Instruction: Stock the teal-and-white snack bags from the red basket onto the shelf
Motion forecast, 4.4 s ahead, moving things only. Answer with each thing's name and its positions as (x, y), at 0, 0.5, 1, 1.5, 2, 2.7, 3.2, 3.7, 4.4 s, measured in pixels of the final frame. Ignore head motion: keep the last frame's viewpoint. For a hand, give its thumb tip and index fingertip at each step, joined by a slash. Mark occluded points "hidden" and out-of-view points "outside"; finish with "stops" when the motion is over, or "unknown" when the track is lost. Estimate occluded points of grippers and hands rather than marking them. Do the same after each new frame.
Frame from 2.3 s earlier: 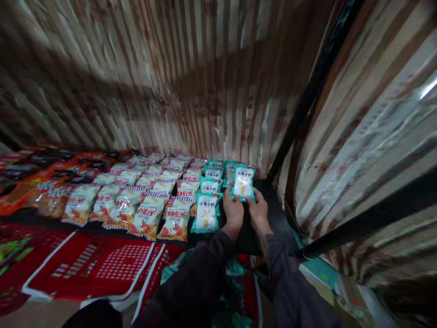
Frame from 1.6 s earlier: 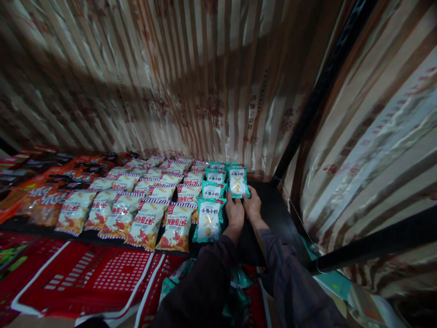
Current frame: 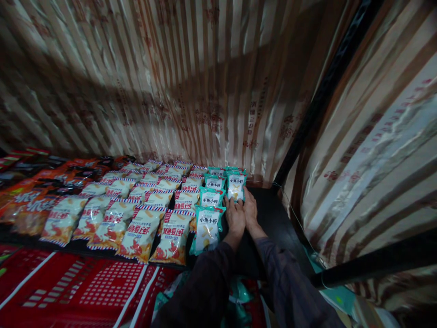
teal-and-white snack bag: (236, 187) (237, 188) (236, 196) stops
left hand: (236, 203)/(233, 197) (239, 206)/(237, 198) (247, 258)/(251, 243) outside outside/(214, 324) (212, 311)/(218, 294) (229, 301)/(224, 305) (231, 315)/(227, 294) (225, 318)/(216, 310)
right hand: (241, 201)/(242, 187) (244, 203)/(244, 191) (248, 253)/(241, 238) outside outside/(217, 321) outside/(226, 306) outside/(237, 305) (249, 321)/(249, 297) (253, 301)/(254, 288)

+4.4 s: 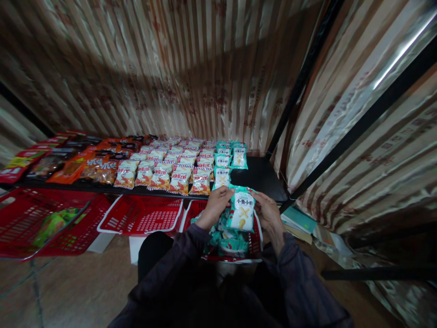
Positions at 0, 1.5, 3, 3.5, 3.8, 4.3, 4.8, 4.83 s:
teal-and-white snack bag: (242, 210) (239, 198) (235, 203) (236, 204) stops
left hand: (239, 189)/(233, 196) (229, 179)/(227, 181) (222, 177)/(224, 181) (222, 178)/(223, 184) (222, 180)/(222, 186) (228, 189)/(223, 195) (232, 188)/(228, 192) (232, 189)/(228, 191)
right hand: (250, 193)/(251, 193) (233, 218)/(236, 216) (251, 211)/(255, 216) (253, 207)/(256, 215) (253, 206)/(256, 215) (252, 207)/(254, 214) (254, 209)/(258, 213) (254, 209)/(258, 214)

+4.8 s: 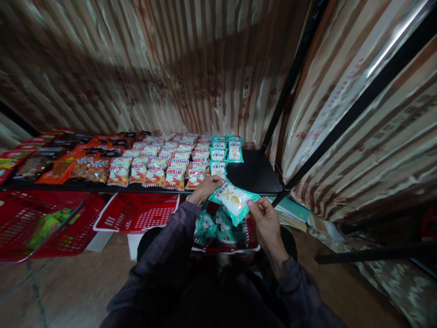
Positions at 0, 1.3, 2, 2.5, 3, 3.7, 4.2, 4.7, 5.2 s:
teal-and-white snack bag: (234, 200) (240, 193) (239, 195) (240, 192) (241, 193) (237, 200) stops
left hand: (227, 182)/(223, 185) (224, 175)/(224, 174) (224, 180)/(221, 180) (226, 177)/(223, 176) (225, 179)/(222, 177) (232, 180)/(229, 179) (228, 184)/(225, 181) (226, 179)/(223, 179) unknown
right hand: (248, 201)/(253, 205) (249, 213)/(239, 211) (248, 215)/(244, 213) (240, 212)/(243, 215) (244, 214)/(244, 212) (239, 220)/(241, 220) (249, 211)/(251, 211) (250, 209)/(255, 212) (255, 209)/(256, 213)

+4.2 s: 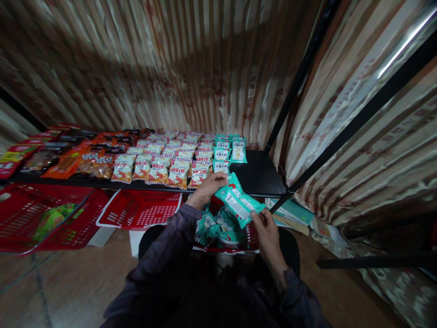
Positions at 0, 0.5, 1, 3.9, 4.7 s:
right hand: (252, 212)/(254, 212) (254, 209)/(258, 212) (258, 210)/(259, 214) (245, 222)/(247, 203) (249, 214)/(246, 214)

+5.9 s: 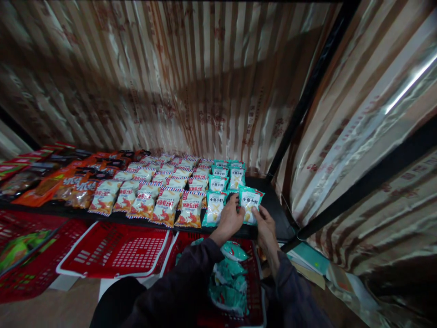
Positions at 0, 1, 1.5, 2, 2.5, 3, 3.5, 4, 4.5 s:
teal-and-white snack bag: (249, 205) (240, 183) (238, 182) (238, 182) (237, 184) (236, 188) (237, 194) stops
left hand: (242, 208)/(238, 194) (241, 199)/(237, 185) (241, 197)/(236, 186) (241, 198)/(236, 187) (241, 198)/(237, 188) (243, 212)/(241, 199) (233, 256)/(239, 249) (225, 306)/(225, 290) (215, 299)/(218, 289)
right hand: (253, 208)/(254, 203) (242, 187)/(243, 184) (241, 187)/(243, 184) (240, 188)/(244, 184) (243, 191)/(248, 187) (244, 197)/(246, 192) (238, 245)/(231, 241) (231, 305)/(224, 285) (229, 311)/(223, 287)

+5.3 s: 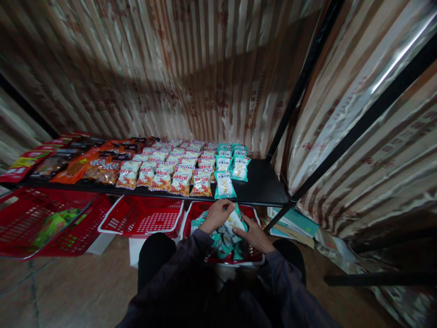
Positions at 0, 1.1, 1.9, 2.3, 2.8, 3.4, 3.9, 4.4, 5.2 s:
teal-and-white snack bag: (234, 222) (237, 221) (242, 206) (245, 209) (238, 202) (240, 197) (236, 201) (234, 202) (233, 205)
left hand: (233, 206)/(234, 207) (234, 207)/(232, 209) (229, 209)/(223, 212) (237, 216)/(235, 210) (234, 205)/(233, 204) (236, 198)/(230, 196) (226, 188)/(225, 190) (226, 189)/(223, 191) (225, 184)/(218, 184)
right hand: (234, 230)/(236, 215) (240, 228)/(237, 218) (256, 202)/(261, 199) (254, 198)/(256, 196) (255, 204)/(251, 200) (238, 214)/(241, 213) (236, 220)/(238, 221) (246, 214)/(246, 215) (248, 217)/(248, 218)

